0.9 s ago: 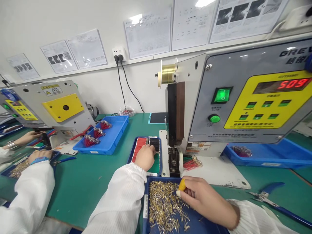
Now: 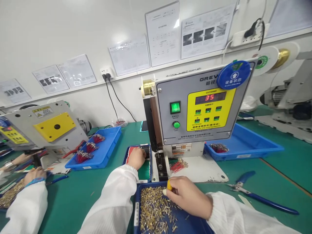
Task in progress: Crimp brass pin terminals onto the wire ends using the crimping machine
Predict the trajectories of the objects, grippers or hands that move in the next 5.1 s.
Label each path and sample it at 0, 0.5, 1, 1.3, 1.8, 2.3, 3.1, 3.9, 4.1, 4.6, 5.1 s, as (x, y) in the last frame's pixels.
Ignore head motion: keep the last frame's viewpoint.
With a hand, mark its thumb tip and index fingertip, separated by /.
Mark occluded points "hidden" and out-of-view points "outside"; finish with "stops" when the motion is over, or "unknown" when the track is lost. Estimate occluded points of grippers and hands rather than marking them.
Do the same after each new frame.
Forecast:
left hand: (141, 156)/(145, 158) (143, 155)/(145, 157) (142, 155)/(144, 156) (144, 153)/(146, 155) (149, 153)/(152, 153) (150, 154)/(154, 153) stops
right hand: (167, 188)/(176, 196) (164, 185)/(176, 192) (153, 180)/(154, 178) (159, 163)/(161, 162) (159, 153)/(163, 156) (160, 151)/(163, 155) (160, 152)/(163, 156) (161, 152)/(164, 156) (161, 152)/(164, 156) (160, 151)/(164, 157) (161, 152)/(165, 158)

